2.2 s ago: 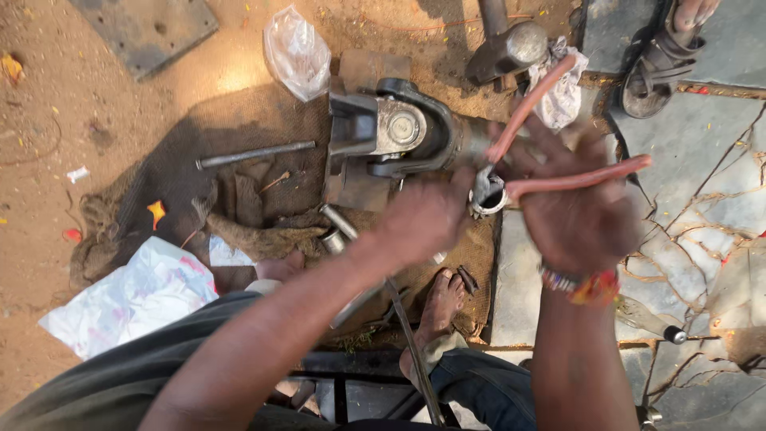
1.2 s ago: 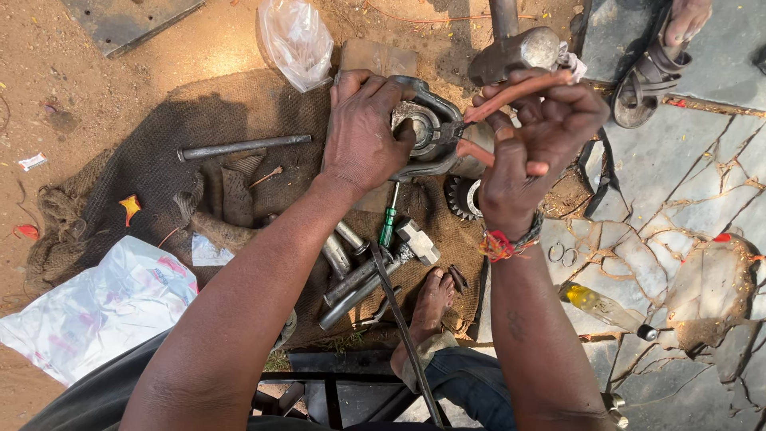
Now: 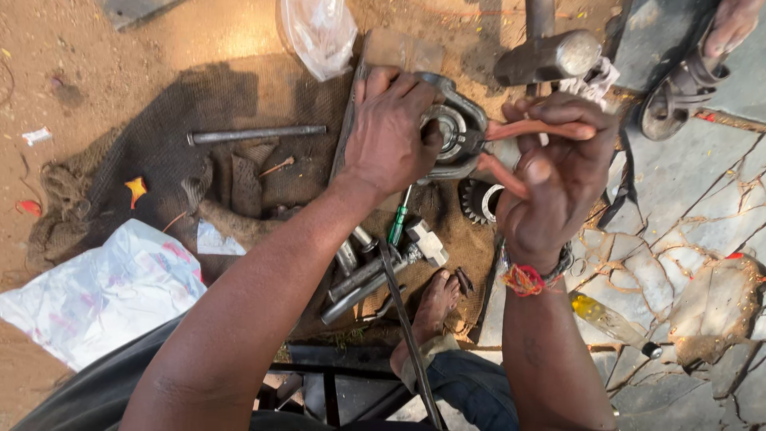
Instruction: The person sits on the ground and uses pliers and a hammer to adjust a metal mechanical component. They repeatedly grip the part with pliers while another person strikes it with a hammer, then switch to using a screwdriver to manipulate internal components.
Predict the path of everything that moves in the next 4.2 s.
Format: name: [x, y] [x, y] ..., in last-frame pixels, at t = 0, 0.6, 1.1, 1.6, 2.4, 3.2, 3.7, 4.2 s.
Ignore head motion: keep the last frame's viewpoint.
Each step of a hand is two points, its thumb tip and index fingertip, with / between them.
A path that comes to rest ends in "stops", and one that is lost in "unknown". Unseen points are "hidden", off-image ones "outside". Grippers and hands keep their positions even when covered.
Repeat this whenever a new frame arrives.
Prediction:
red-handled pliers: [505, 147] [502, 148] [513, 154] [531, 141] [506, 140] [505, 147] [513, 145] [548, 141]
universal joint with drive shaft: [449, 132] [447, 131] [454, 132] [455, 130] [453, 128] [452, 127] [455, 118] [461, 122]
left hand: [423, 134]/[432, 103] [427, 137]/[436, 103] [430, 138]/[438, 105] [430, 138]/[434, 105] [428, 135]/[435, 101] [431, 137]/[440, 100] [437, 132]/[446, 96] [438, 131]/[445, 93]
right hand: [535, 154]/[566, 123] [564, 137]/[550, 135] [590, 145]/[575, 146] [596, 139]/[611, 87] [546, 132]/[572, 102] [536, 138]/[562, 136] [535, 156]/[557, 151] [584, 162]/[659, 102]

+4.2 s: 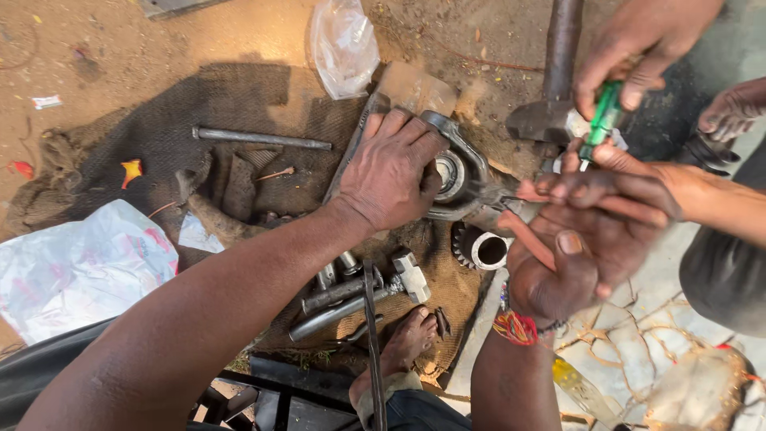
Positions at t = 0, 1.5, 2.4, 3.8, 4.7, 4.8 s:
red-handled pliers: [533, 212] [495, 204] [489, 224] [507, 224] [482, 195] [478, 198]
universal joint with drive shaft: [455, 174] [445, 167] [467, 178] [481, 198] [497, 199] [492, 196]
left hand: [431, 178]/[444, 144] [424, 183]/[438, 145] [402, 138]/[408, 119] [407, 166]/[430, 135] [409, 156]/[418, 118] [405, 154]/[411, 117]
right hand: [564, 240]/[644, 197] [532, 226]/[553, 209] [506, 233]/[532, 236] [513, 241]/[556, 229] [478, 242]/[483, 222] [456, 240]/[457, 217]

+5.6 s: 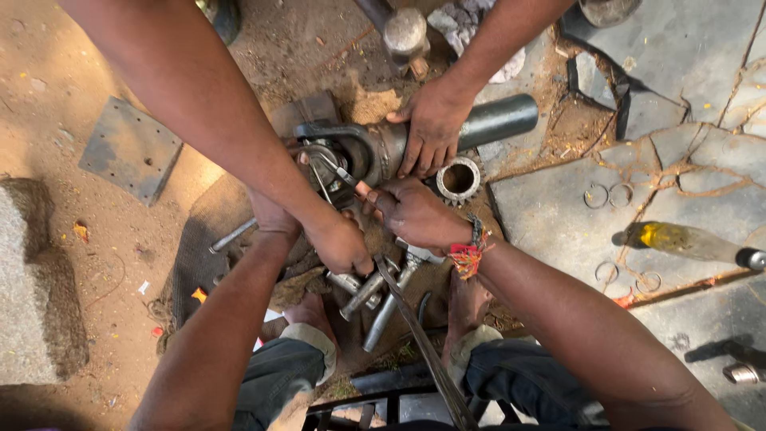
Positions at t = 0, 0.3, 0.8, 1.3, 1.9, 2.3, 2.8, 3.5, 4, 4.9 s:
red-handled pliers: [364, 189] [358, 185] [410, 205] [447, 233] stops
long steel tongs: [419, 335] [419, 335] [419, 335] [432, 321] [445, 330] [466, 362] outside outside outside [277, 341]
thick steel cylindrical punch: [349, 284] [349, 284] [349, 284] [349, 284] [345, 257] [336, 255] [301, 264] [287, 326] [297, 253] [263, 195]
universal joint with drive shaft: [383, 150] [383, 144] [360, 126] stops
left hand: [305, 160]/[294, 146] [309, 162]/[293, 145] [289, 153]/[278, 142] [287, 225]/[260, 228] [359, 253]/[344, 262] [358, 248]/[332, 244] [325, 269]/[317, 238] [307, 290]/[316, 239] [313, 223]/[313, 197] [372, 174]/[405, 172]
right hand: [370, 197]/[375, 214] [360, 181]/[366, 210] [413, 228]/[413, 219] [411, 279]/[431, 250] [431, 307]/[428, 295] [473, 342]/[460, 335] [461, 398]/[433, 363] outside/[423, 383] [432, 404]/[414, 302] [376, 302]/[374, 227]

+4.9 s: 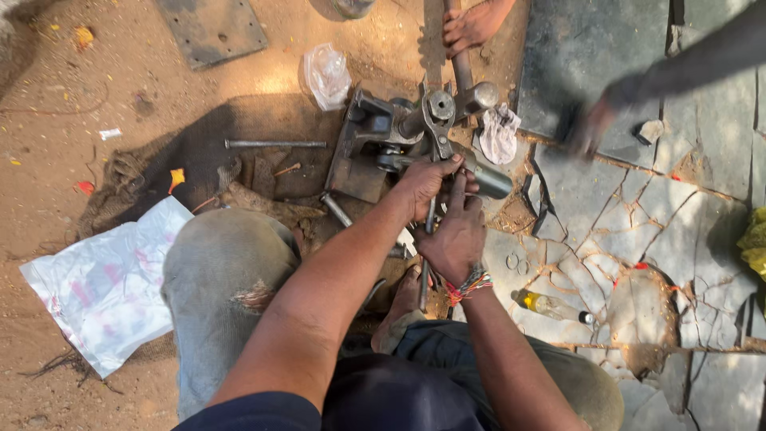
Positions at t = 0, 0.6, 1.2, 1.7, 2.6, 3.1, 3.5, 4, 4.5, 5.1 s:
long steel tongs: [438, 174] [444, 177] [443, 182] [443, 176] [448, 170] [448, 168] [449, 168] [448, 167] [449, 168] [470, 160]
thick steel cylindrical punch: [426, 115] [433, 107] [430, 108] [430, 106] [434, 104] [434, 104] [435, 104] [435, 104] [435, 106] [461, 93]
left hand: [460, 152]/[468, 164] [464, 159]/[470, 166] [470, 177]/[470, 184] [472, 179]/[471, 186] [475, 180]/[476, 185] [477, 179]/[476, 183] [477, 179]/[477, 182] [477, 180]/[479, 183] [478, 181]/[480, 183] [498, 186]/[496, 187]
right hand: [419, 227]/[469, 168] [415, 263]/[478, 204] [417, 260]/[479, 200] [418, 260]/[480, 198] [419, 258]/[482, 199] [421, 258]/[482, 197] [422, 258]/[482, 196] [421, 257]/[484, 197] [423, 258]/[484, 198] [428, 250]/[494, 199]

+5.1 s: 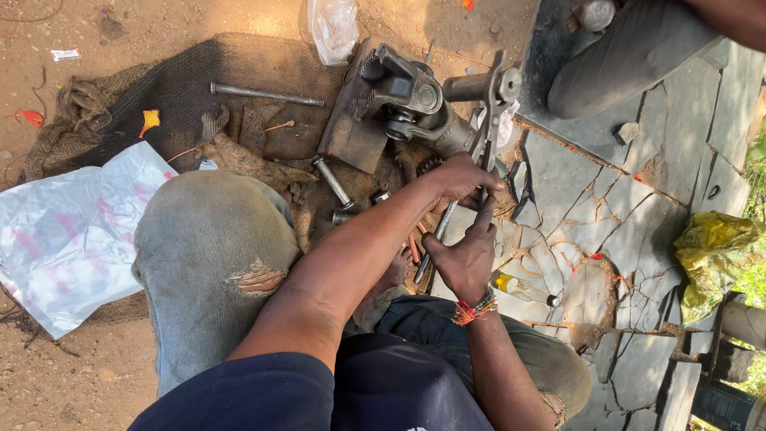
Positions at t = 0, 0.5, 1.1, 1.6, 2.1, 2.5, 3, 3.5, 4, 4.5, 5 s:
long steel tongs: [479, 156] [463, 157] [459, 156] [456, 156] [485, 150] [461, 151] [461, 151] [465, 150] [460, 148] [461, 143] [441, 147]
thick steel cylindrical punch: [481, 86] [456, 92] [454, 92] [456, 94] [495, 81] [461, 87] [459, 87] [456, 87] [459, 77] [470, 74] [435, 76]
left hand: [499, 185]/[495, 186] [483, 179]/[482, 178] [479, 177]/[479, 179] [479, 178]/[478, 178] [500, 183]/[494, 185] [483, 176]/[481, 173] [483, 174]/[482, 174] [487, 175]/[488, 177] [450, 127]/[447, 132] [385, 89]/[394, 71] [348, 98]/[354, 82]
right hand: [427, 241]/[498, 199] [418, 240]/[487, 190] [413, 243]/[483, 191] [412, 237]/[482, 191] [425, 232]/[499, 192] [415, 232]/[487, 188] [416, 234]/[487, 187] [418, 230]/[480, 183] [418, 221]/[487, 176] [419, 214]/[488, 170] [406, 241]/[469, 177]

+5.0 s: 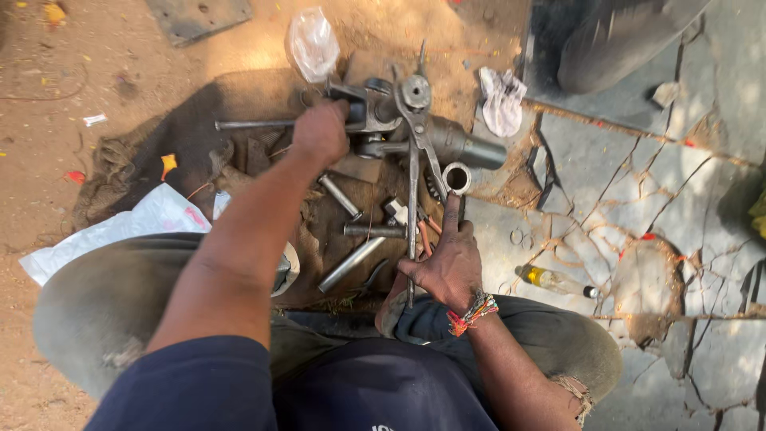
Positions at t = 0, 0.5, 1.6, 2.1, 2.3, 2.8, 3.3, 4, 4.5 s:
long steel tongs: [424, 168] [416, 188] [428, 190] [459, 191] [455, 191] [435, 237] [415, 243] [413, 255] [440, 232]
thick steel cylindrical punch: [403, 99] [396, 116] [416, 119] [454, 124] [450, 125] [401, 166] [392, 195] [388, 206] [426, 156]
left hand: [336, 134]/[341, 117] [427, 182]/[442, 193] [451, 202]/[446, 210] [476, 224]/[461, 225] [474, 222]/[464, 218] [457, 231]/[447, 242] [407, 213]/[383, 211] [424, 229]/[421, 234] [466, 228]/[466, 229]
right hand: [402, 268]/[460, 193] [400, 275]/[456, 202] [393, 261]/[440, 210] [411, 268]/[469, 225] [411, 269]/[463, 222] [428, 284]/[446, 239] [412, 277]/[429, 251] [410, 290]/[431, 253] [424, 324]/[482, 252]

